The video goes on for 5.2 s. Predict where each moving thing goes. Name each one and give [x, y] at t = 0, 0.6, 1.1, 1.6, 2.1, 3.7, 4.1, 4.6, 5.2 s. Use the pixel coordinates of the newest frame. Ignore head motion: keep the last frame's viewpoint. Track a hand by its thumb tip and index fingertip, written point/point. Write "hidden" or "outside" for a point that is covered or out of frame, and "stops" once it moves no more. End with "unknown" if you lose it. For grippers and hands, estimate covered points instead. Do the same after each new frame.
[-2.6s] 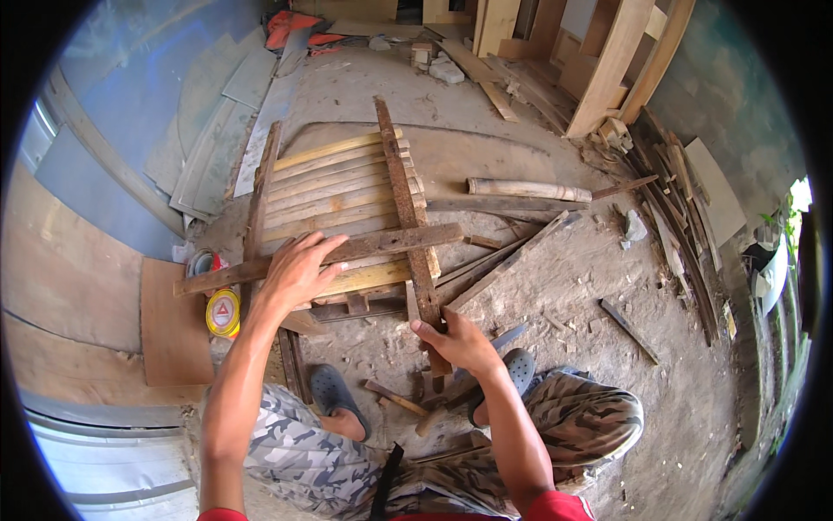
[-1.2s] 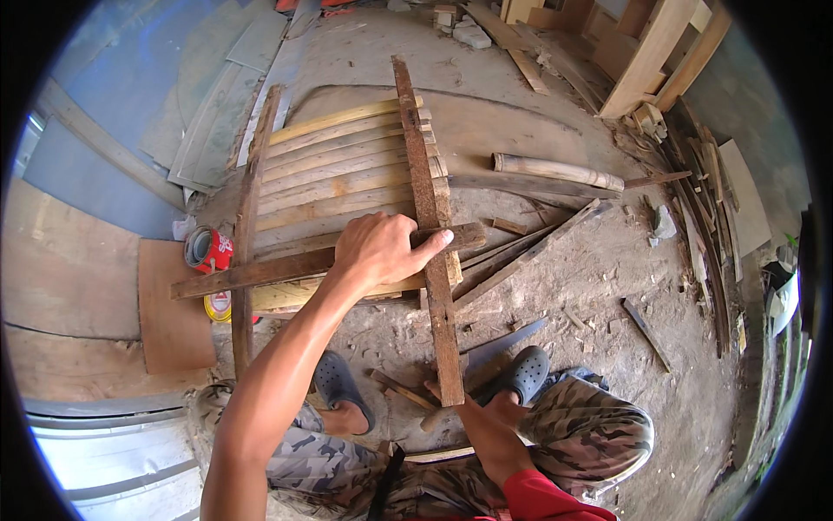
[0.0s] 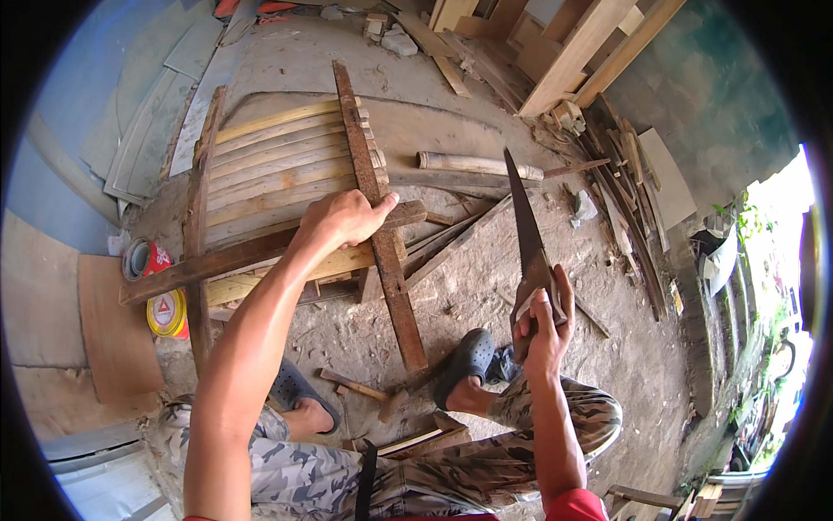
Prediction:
hand saw with wooden handle: [532, 260] [482, 269] [427, 284] [426, 290] [426, 275] [426, 262] [434, 302] [432, 292] [425, 276]
left hand: [401, 198]/[355, 233] [389, 205]/[336, 235] [373, 215]/[330, 239] [374, 217]/[332, 240] [380, 216]/[335, 239] [389, 226]/[342, 243] [393, 221]/[346, 242] stops
right hand: [542, 293]/[558, 268] [492, 339]/[509, 294] [432, 379]/[453, 330] [434, 386]/[455, 335] [435, 366]/[455, 316] [436, 343]/[455, 294] [453, 389]/[472, 343] [447, 378]/[466, 331] [441, 361]/[460, 311]

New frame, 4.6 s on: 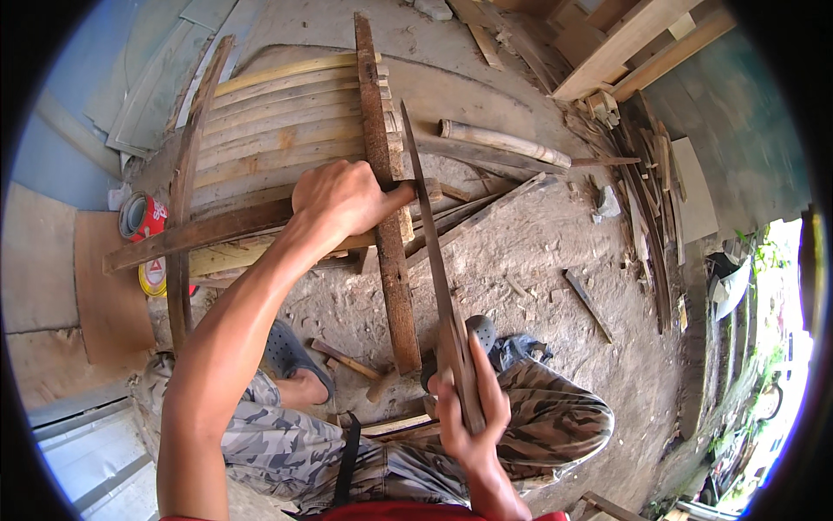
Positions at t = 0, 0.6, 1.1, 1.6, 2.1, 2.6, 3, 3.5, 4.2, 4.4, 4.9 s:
hand saw with wooden handle: [440, 284] [434, 265] [443, 301] [472, 292] [452, 298] [447, 299] [444, 308] [436, 268] [437, 275] [443, 291] [442, 287]
left hand: [411, 193]/[356, 209] [407, 189]/[354, 210] [401, 184]/[350, 214] [425, 207]/[347, 213] [414, 181]/[349, 210] [401, 179]/[346, 208] [399, 192]/[342, 213] [399, 191]/[346, 210] [400, 192]/[346, 211] stops
right hand: [443, 383]/[471, 333] [439, 362]/[468, 310] [449, 414]/[479, 372] [469, 410]/[502, 370] [457, 422]/[487, 380] [457, 421]/[485, 379] [456, 421]/[484, 378] [442, 365]/[470, 311] [446, 371]/[473, 317] [449, 390]/[476, 340] [451, 392]/[476, 343]

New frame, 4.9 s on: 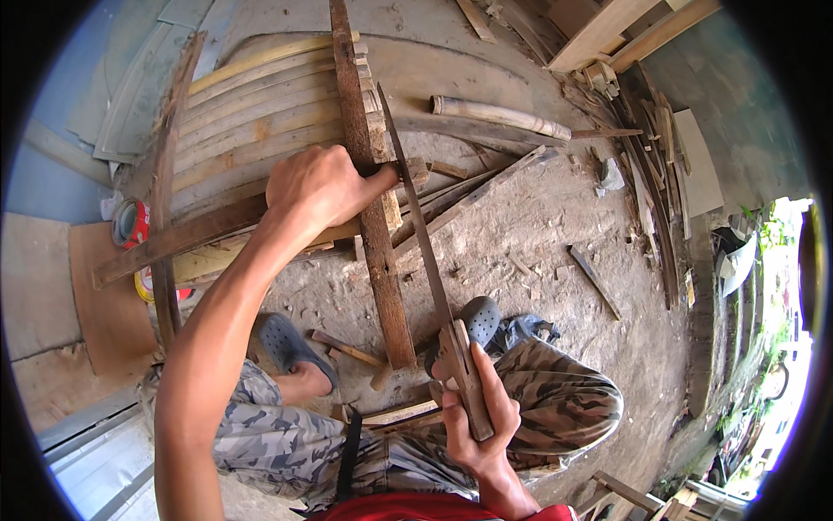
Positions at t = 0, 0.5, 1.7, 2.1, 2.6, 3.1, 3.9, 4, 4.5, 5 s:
hand saw with wooden handle: [433, 276] [434, 283] [439, 289] [417, 234] [414, 207] [415, 208] [422, 280] [429, 306] [424, 275] [423, 220]
right hand: [449, 388]/[472, 336] [450, 388]/[476, 335] [456, 404]/[481, 350] [433, 337]/[461, 276] [430, 310]/[456, 249] [431, 316]/[458, 252] [434, 382]/[461, 321] [444, 410]/[469, 355] [438, 377]/[459, 320] [437, 328]/[456, 270]

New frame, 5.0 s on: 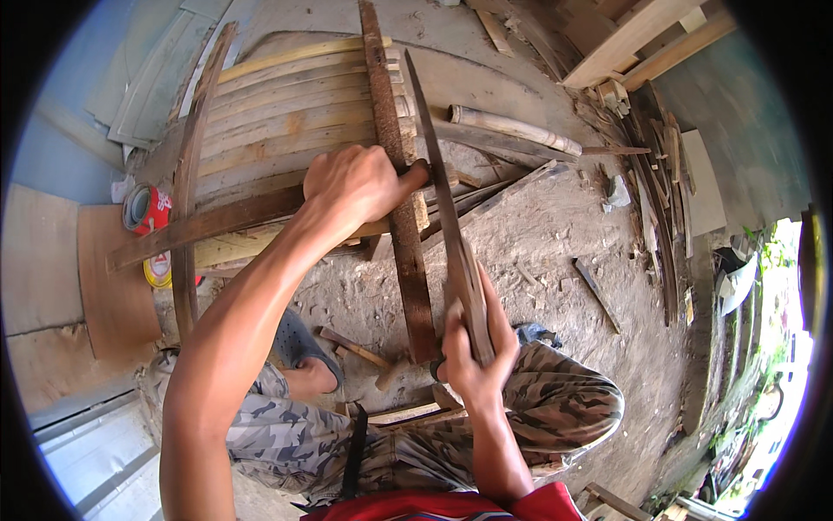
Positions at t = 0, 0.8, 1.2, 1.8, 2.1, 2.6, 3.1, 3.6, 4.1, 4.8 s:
hand saw with wooden handle: [449, 224] [470, 313] [450, 267] [445, 249] [452, 294] [457, 306] [459, 297] [458, 289] [450, 246] [468, 313]
left hand: [420, 172]/[364, 196] [407, 154]/[368, 196] [405, 153]/[364, 198] [397, 151]/[356, 190] [398, 153]/[354, 191] [400, 152]/[357, 194] stops
right hand: [456, 328]/[477, 274] [485, 432]/[507, 377] [463, 375]/[486, 318] [450, 350]/[480, 289] [462, 405]/[486, 346] [469, 414]/[490, 363] [471, 419]/[491, 370] [469, 405]/[488, 354] [457, 353]/[477, 299] [484, 432]/[504, 377]

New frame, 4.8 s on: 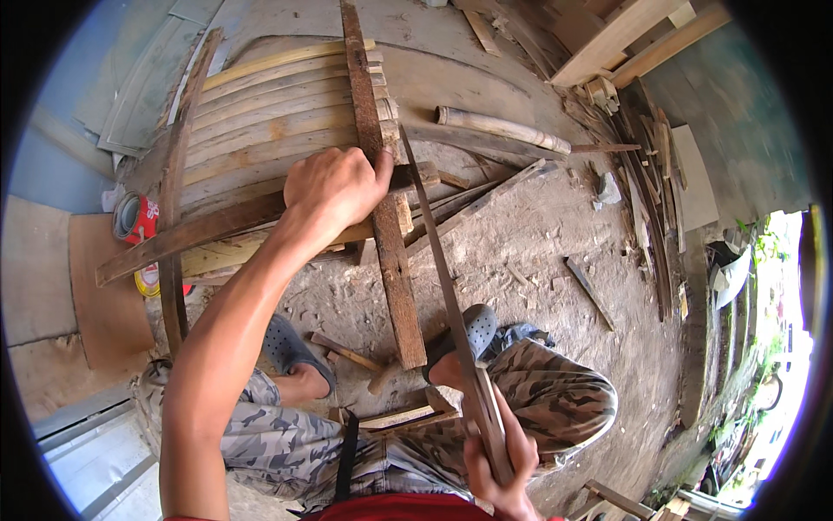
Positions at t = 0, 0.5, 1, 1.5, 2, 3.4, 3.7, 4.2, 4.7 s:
hand saw with wooden handle: [454, 315] [439, 292] [427, 234] [425, 219] [437, 253] [431, 262] [444, 294] [454, 317] [454, 324]
right hand: [474, 435]/[493, 379] [457, 399]/[478, 339] [438, 330]/[461, 271] [436, 317]/[461, 259] [452, 362]/[474, 305] [438, 366]/[464, 308] [457, 403]/[478, 346] [470, 440]/[491, 386] [469, 444]/[491, 392]

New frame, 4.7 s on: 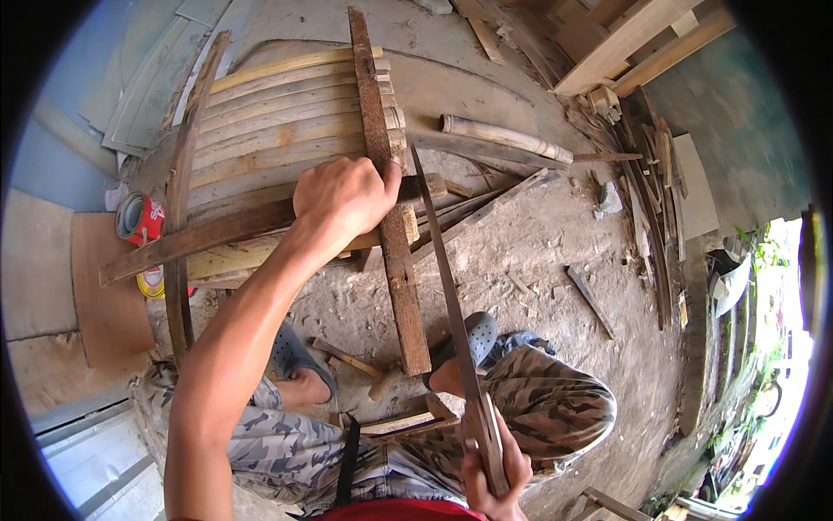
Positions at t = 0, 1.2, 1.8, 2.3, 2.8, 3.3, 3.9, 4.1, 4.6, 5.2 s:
hand saw with wooden handle: [458, 332] [450, 330] [438, 328] [438, 297] [435, 242] [434, 227] [437, 233] [454, 299] [440, 261] [475, 352]
right hand: [471, 450]/[494, 399] [462, 439]/[484, 392] [454, 444]/[473, 402] [454, 405]/[473, 358] [444, 350]/[466, 296] [447, 330]/[469, 274] [448, 339]/[468, 283] [468, 412]/[485, 354] [457, 363]/[477, 302] [483, 471]/[517, 405]

